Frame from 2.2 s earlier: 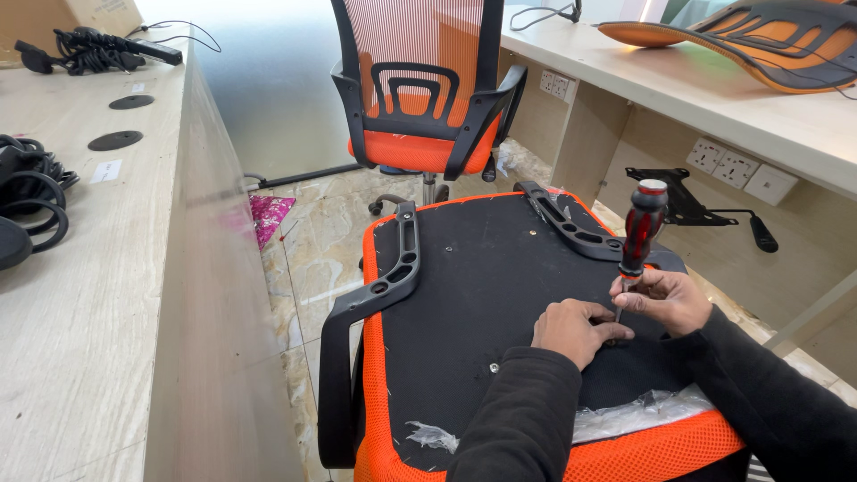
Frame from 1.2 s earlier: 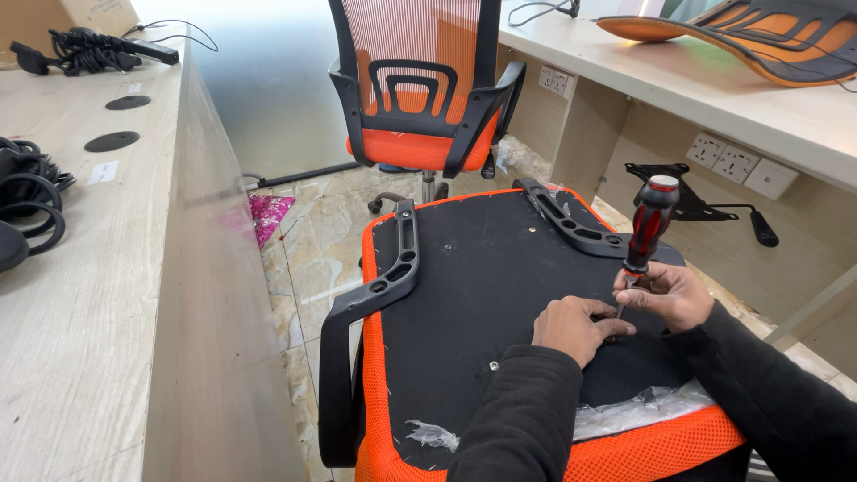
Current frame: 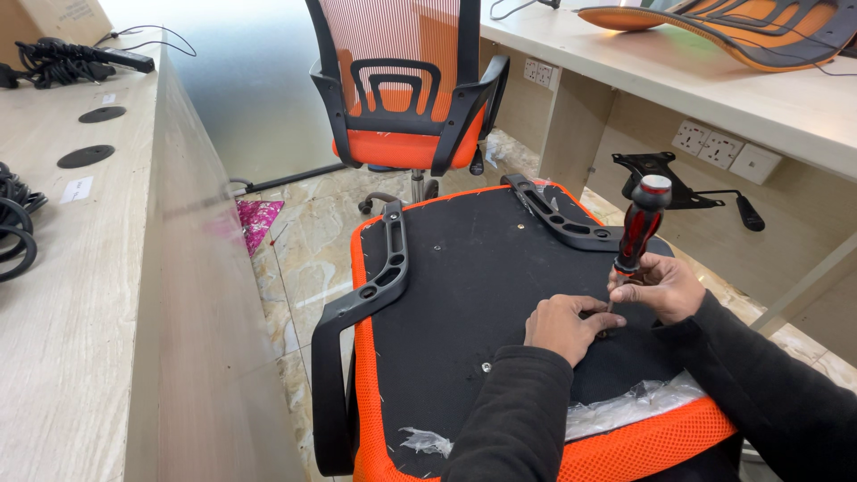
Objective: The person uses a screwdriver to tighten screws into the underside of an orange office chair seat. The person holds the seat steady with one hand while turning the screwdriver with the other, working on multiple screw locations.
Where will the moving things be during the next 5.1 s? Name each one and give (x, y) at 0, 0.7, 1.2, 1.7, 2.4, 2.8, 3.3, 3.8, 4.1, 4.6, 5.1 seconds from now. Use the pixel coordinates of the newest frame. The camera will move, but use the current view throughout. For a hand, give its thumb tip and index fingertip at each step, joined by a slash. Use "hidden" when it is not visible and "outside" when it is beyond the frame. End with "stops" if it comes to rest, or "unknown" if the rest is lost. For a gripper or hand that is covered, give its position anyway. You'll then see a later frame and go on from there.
red and black screwdriver: (635, 241) (640, 240) (638, 239) (637, 237) (637, 236) (628, 237) (631, 235) (629, 234) (620, 235) (620, 239) (607, 238)

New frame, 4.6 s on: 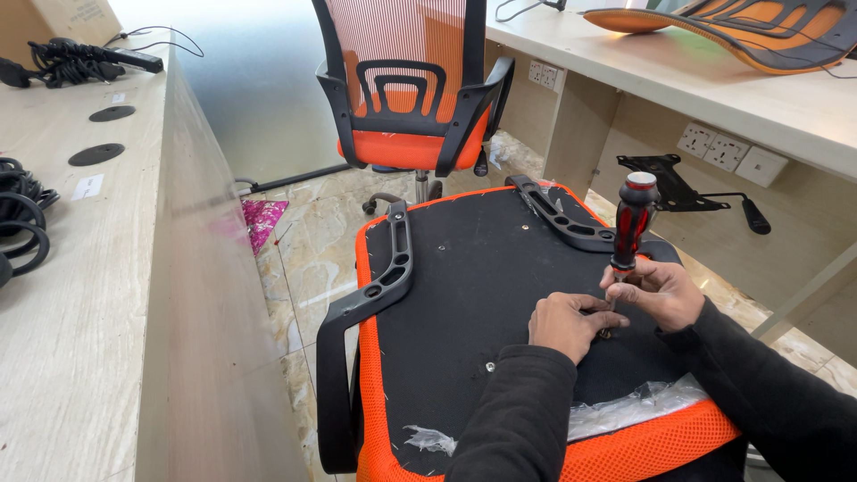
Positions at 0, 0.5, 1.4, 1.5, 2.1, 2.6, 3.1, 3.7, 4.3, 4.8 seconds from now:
red and black screwdriver: (627, 241) (612, 240) (633, 232) (637, 230) (643, 236) (646, 228) (535, 317) (518, 333) stops
small metal screw: (607, 332) (605, 329) (608, 330) (609, 330) (605, 331) (616, 318) (591, 275) (589, 278) (597, 287) (607, 317)
left hand: (626, 321)/(612, 312) (624, 315)/(611, 309) (628, 322)/(609, 312) (627, 317)/(613, 301) (628, 322)/(620, 317) (616, 332)/(619, 316) (604, 280)/(607, 271) (583, 260)/(597, 263) (569, 270)/(579, 269) (577, 309)/(567, 296)
right hand: (618, 292)/(610, 285) (616, 292)/(609, 278) (619, 285)/(616, 275) (623, 283)/(617, 275) (625, 286)/(613, 277) (643, 267)/(629, 262) (601, 314)/(596, 304) (580, 296)/(569, 289) (605, 294)/(598, 288) (612, 325)/(600, 313)

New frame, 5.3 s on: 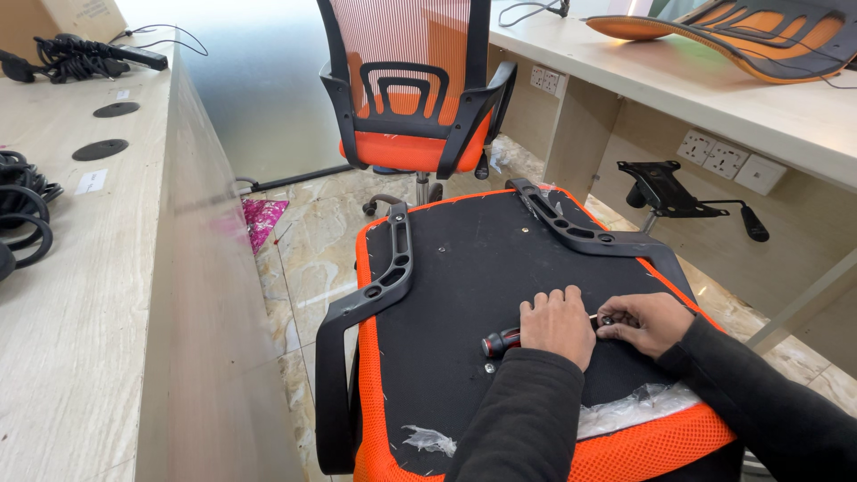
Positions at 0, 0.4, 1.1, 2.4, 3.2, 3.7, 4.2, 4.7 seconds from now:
red and black screwdriver: (518, 337) (518, 337) (518, 337) (518, 337) (518, 337) (518, 337) (515, 338) (557, 272)
left hand: (580, 318)/(570, 306) (584, 316)/(570, 304) (582, 318)/(569, 305) (577, 317)/(567, 304) (576, 316)/(567, 300) (574, 316)/(567, 299) (579, 306)/(570, 302) (612, 307)/(615, 294)
right hand: (601, 333)/(602, 317) (601, 340)/(598, 328) (600, 337)/(604, 328) (598, 341)/(611, 324) (604, 332)/(596, 324) (602, 336)/(600, 319) (611, 326)/(587, 307) (622, 299)/(611, 302)

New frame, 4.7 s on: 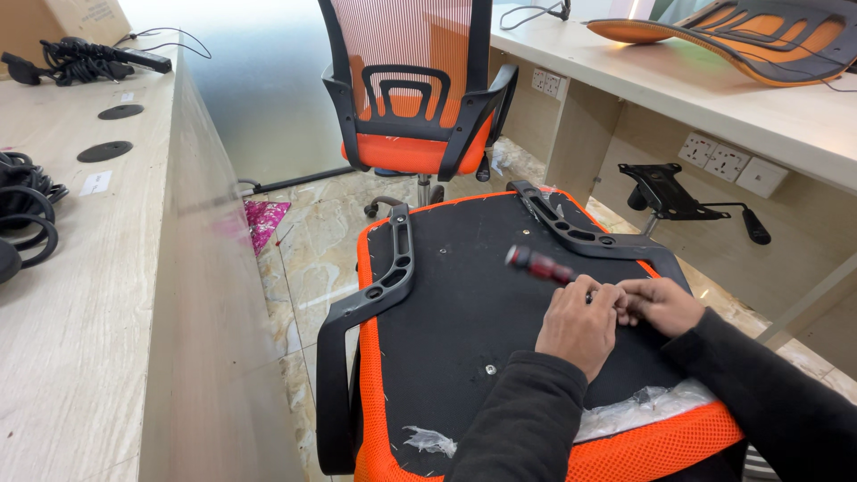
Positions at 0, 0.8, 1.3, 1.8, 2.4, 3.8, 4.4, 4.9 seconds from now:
red and black screwdriver: (557, 273) (652, 241) (632, 244) (638, 242) (622, 236) (633, 243) (635, 243) (625, 242)
left hand: (613, 308)/(615, 296) (588, 301)/(587, 304) (625, 327)/(607, 316) (622, 323)/(608, 312) (615, 317)/(615, 308) (621, 328)/(610, 312) (618, 326)/(608, 316) (616, 320)/(614, 312)
right hand: (623, 300)/(612, 303) (624, 305)/(626, 298) (614, 307)/(617, 298) (618, 298)/(613, 289) stops

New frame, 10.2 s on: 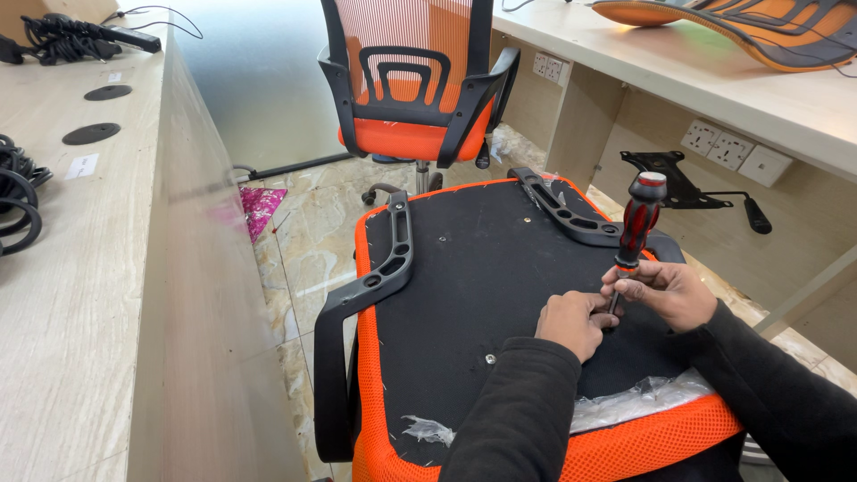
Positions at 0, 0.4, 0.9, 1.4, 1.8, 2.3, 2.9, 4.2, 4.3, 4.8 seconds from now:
red and black screwdriver: (633, 238) (635, 241) (636, 244) (637, 242) (636, 243) (636, 245) (583, 245) (480, 288) stops
left hand: (617, 320)/(617, 313) (616, 323)/(616, 310) (617, 322)/(617, 314) (616, 320)/(619, 311) (616, 319)/(617, 313) (617, 320)/(619, 315) (504, 360)/(498, 337) (493, 354)/(495, 347) (494, 354)/(494, 346) (498, 359)/(488, 348)
right hand: (626, 286)/(613, 280) (623, 287)/(613, 281) (617, 293)/(613, 284) (623, 290)/(613, 285) (622, 287)/(611, 272) (638, 271)/(621, 258) (590, 268)/(567, 260) (482, 319)/(467, 303) (480, 315)/(467, 302) (486, 313)/(471, 291)

